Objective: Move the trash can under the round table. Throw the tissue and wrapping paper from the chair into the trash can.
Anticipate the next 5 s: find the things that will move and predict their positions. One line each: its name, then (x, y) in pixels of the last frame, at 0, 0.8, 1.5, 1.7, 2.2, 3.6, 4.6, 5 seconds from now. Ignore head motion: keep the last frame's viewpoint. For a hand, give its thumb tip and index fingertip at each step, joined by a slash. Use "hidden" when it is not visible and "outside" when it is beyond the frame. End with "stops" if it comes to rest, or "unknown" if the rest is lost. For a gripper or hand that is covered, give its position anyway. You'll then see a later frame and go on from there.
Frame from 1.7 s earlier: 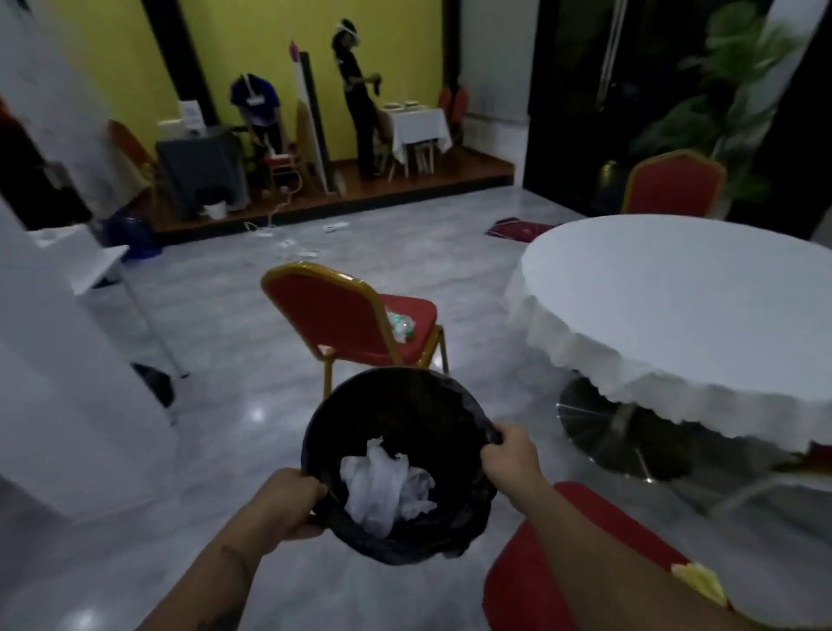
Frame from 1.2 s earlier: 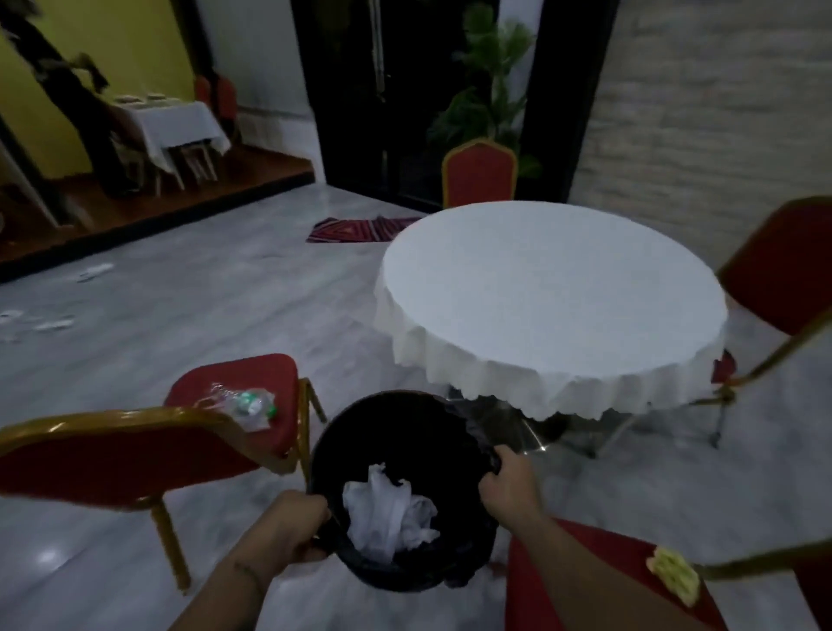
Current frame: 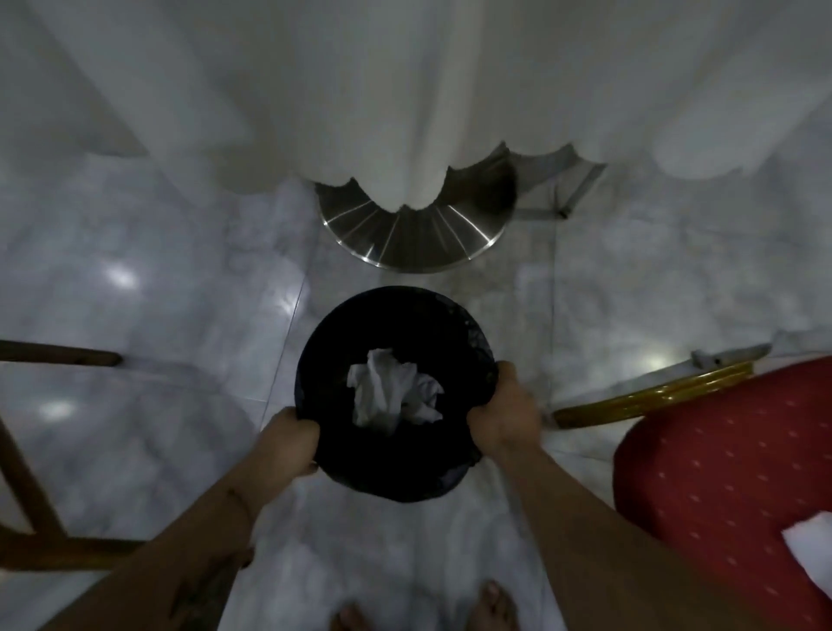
black trash can: (395, 393) (390, 362) stops
white tissue: outside outside outside outside outside (592, 558) (333, 353) (344, 361)
crumpled yellow wrapping paper: outside outside outside outside outside (775, 538) (410, 361) hidden
crumpled yellow wrapping paper: outside outside outside outside outside (756, 465) (423, 321) hidden
left hand: (314, 433)/(321, 431) (431, 375)/(459, 370) outside outside outside (559, 544)/(578, 513) (333, 362)/(327, 349) (322, 403)/(340, 393)
right hand: (477, 406)/(486, 381) (595, 453)/(585, 412) outside outside outside (766, 502)/(820, 505) (402, 321)/(426, 316) (438, 380)/(436, 365)

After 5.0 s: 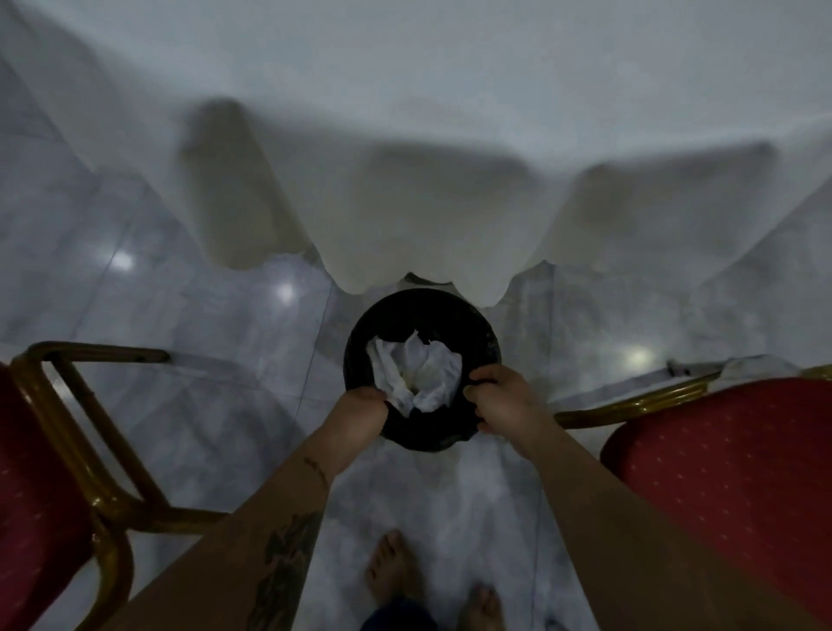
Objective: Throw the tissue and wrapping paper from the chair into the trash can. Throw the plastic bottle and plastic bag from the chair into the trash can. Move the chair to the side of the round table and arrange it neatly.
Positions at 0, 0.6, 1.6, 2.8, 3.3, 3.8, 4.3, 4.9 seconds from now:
clear plastic bottle with green label: hidden outside outside (433, 376) (431, 376) (430, 383) stops
clear plastic bag: hidden outside outside (406, 365) (411, 375) stops
red chair with gold frame: (52, 488) (52, 488) (52, 488) (52, 488) (52, 488) (52, 488) (52, 488) outside
left hand: (380, 408)/(394, 400) (190, 394)/(199, 373) outside (381, 400)/(383, 379) (346, 391)/(352, 388) outside unknown
right hand: (470, 391)/(467, 378) (271, 376)/(256, 365) outside (446, 406)/(468, 368) (443, 395)/(442, 364) (279, 502)/(271, 398) unknown

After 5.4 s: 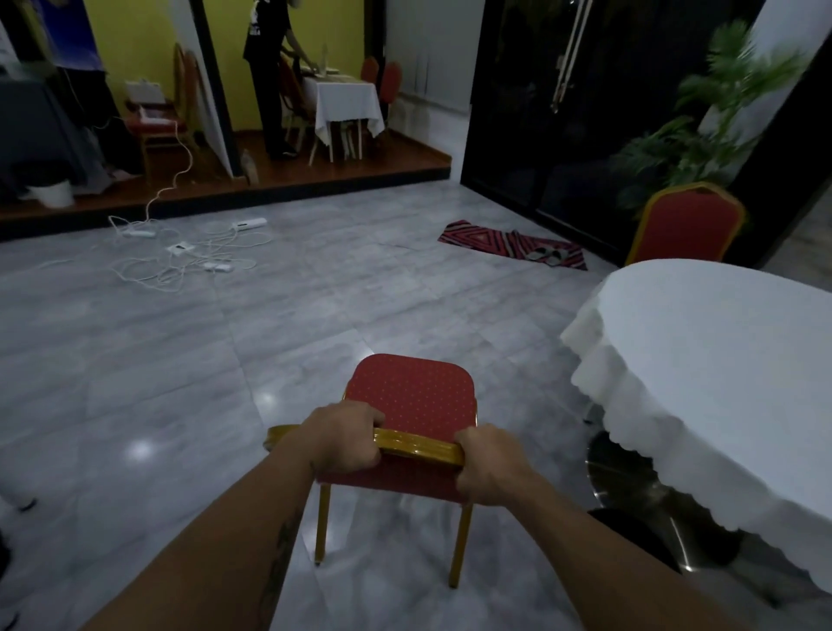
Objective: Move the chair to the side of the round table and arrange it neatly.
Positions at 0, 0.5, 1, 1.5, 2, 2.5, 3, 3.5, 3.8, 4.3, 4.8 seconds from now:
red chair with gold frame: (397, 436) (431, 408) (477, 377) (496, 360) (515, 368) (522, 364) (522, 360) (522, 371) stops
left hand: (375, 453)/(371, 450) (373, 387)/(388, 383) (426, 312)/(406, 278) (468, 284)/(449, 285) (479, 267)/(471, 274) (490, 264)/(480, 265) (493, 257)/(475, 250) (553, 273)/(569, 278) (709, 393)/(738, 408) outside unknown
right hand: (457, 476)/(458, 463) (435, 430)/(442, 421) (456, 368)/(468, 368) (479, 342)/(490, 345) (471, 332)/(480, 329) (484, 325)/(495, 314) (480, 313)/(494, 309) (563, 377)/(584, 379) (784, 598)/outside unknown

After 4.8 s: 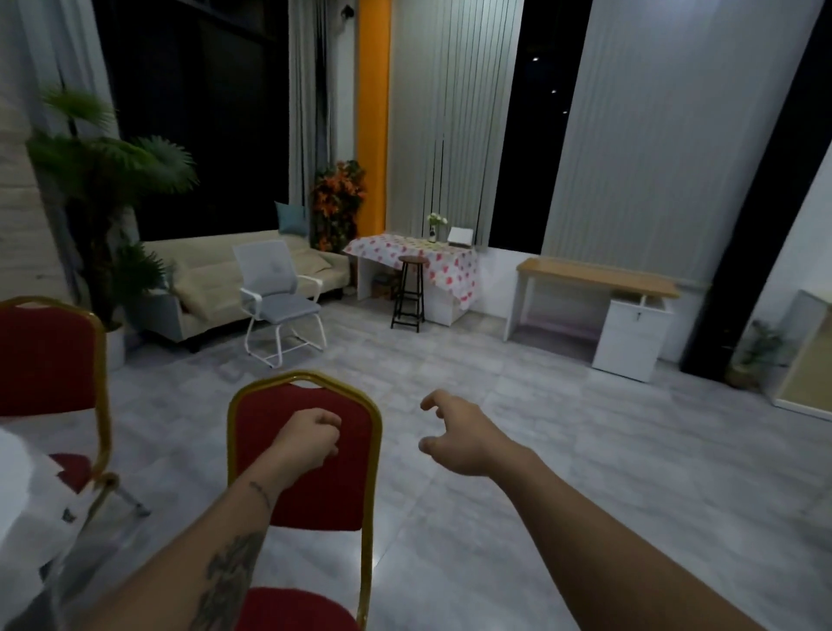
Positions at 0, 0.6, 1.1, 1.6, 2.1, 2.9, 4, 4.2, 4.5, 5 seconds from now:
red chair with gold frame: (302, 527) (277, 535) (252, 561) (263, 606) (278, 568) (203, 610) outside outside outside outside
left hand: (331, 433)/(343, 425) (383, 395)/(340, 401) (370, 393)/(327, 404) (386, 392)/(336, 400) (406, 400)/(367, 390) (351, 497)/(323, 489) (234, 507)/(241, 498) (227, 503)/(230, 500) (215, 512)/(210, 511) (199, 540)/(188, 539)
right hand: (420, 438)/(422, 400) (438, 361)/(421, 341) (382, 352)/(357, 340) (357, 371)/(327, 371) (378, 373)/(367, 370) (337, 421)/(324, 423) (248, 423)/(234, 423) (238, 423)/(227, 421) (231, 427)/(219, 425) (225, 444)/(209, 443)

